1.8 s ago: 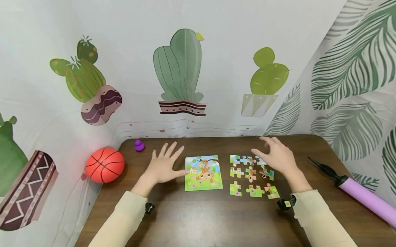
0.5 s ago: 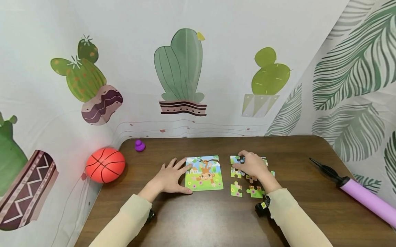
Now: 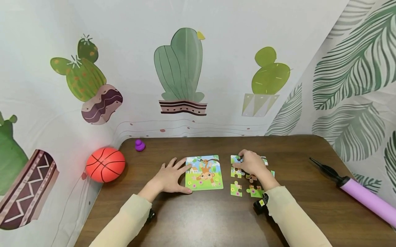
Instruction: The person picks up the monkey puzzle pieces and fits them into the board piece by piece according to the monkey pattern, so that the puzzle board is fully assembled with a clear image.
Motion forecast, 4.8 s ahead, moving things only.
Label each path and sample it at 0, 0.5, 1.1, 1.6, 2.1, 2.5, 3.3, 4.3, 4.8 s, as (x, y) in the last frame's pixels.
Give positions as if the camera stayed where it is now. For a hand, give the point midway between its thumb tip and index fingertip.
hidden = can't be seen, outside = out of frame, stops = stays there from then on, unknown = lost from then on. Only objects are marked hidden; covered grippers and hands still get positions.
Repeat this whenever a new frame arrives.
puzzle corner piece with green leaves and sky: (235, 160) (235, 159) (234, 158) (237, 155) (228, 154) (217, 159) (197, 161) (191, 160) (191, 160)
right hand: (238, 160) (238, 160) (237, 159) (238, 155) (231, 153) (220, 156) (202, 162) (218, 159) (248, 158)

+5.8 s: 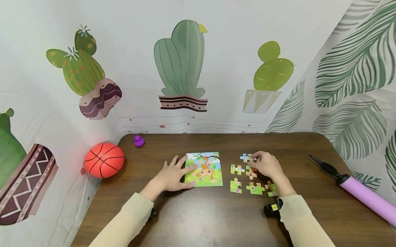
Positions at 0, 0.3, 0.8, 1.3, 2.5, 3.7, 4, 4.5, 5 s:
blue puzzle edge piece with branch and monkey tail: (248, 158) (247, 158) (247, 158) (248, 158) (247, 160) (248, 159) (248, 159) (247, 157) (233, 156)
right hand: (252, 161) (252, 161) (252, 162) (252, 159) (251, 161) (249, 159) (249, 159) (250, 156) (238, 154)

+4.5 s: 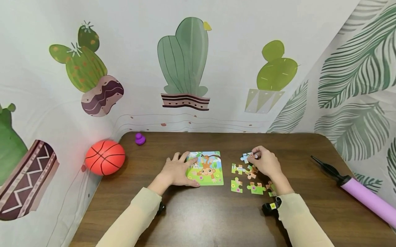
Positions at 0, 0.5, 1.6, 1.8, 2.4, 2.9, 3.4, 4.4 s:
blue puzzle edge piece with branch and monkey tail: (248, 157) (235, 156) (206, 157) stops
right hand: (251, 156) (239, 153) (209, 155) (208, 155) (212, 157) (228, 154) (259, 151) (265, 157)

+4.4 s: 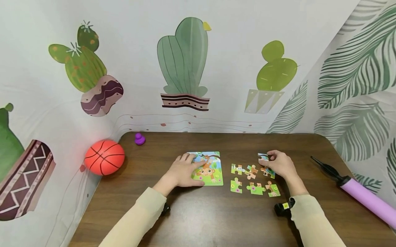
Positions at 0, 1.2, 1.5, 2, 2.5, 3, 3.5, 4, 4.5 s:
blue puzzle corner piece with curved branch: (264, 158) (263, 157) (263, 157) (261, 157) (254, 155) (230, 156) (216, 157) stops
right hand: (264, 157) (265, 158) (266, 156) (267, 153) (260, 151) (234, 152) (220, 155) (217, 155) (217, 155)

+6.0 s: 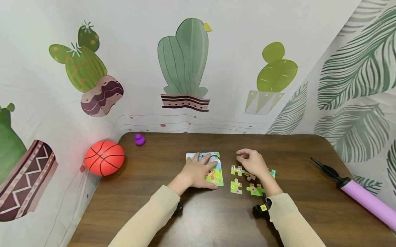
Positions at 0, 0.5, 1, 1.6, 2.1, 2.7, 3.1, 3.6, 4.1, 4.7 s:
green puzzle edge piece with white fence: (237, 170) (237, 170) (237, 170) (236, 170) (236, 170) (236, 170) (236, 170) (236, 171) (236, 171) (226, 168)
left hand: (219, 174) (220, 174) (219, 174) (219, 174) (212, 173) (192, 175) stops
right hand: (238, 156) (243, 163) (240, 168) (239, 172) (240, 172) (239, 172) (239, 171) (238, 171) (239, 170) (232, 167)

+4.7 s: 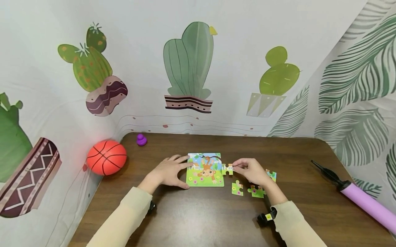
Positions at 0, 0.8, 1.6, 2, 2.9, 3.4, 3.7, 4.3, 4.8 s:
green puzzle edge piece with white fence: (228, 169) (198, 167) (195, 168) stops
right hand: (233, 169) (204, 167) (201, 166) (201, 170) (201, 169) (201, 170) (201, 170) (209, 167) (246, 163)

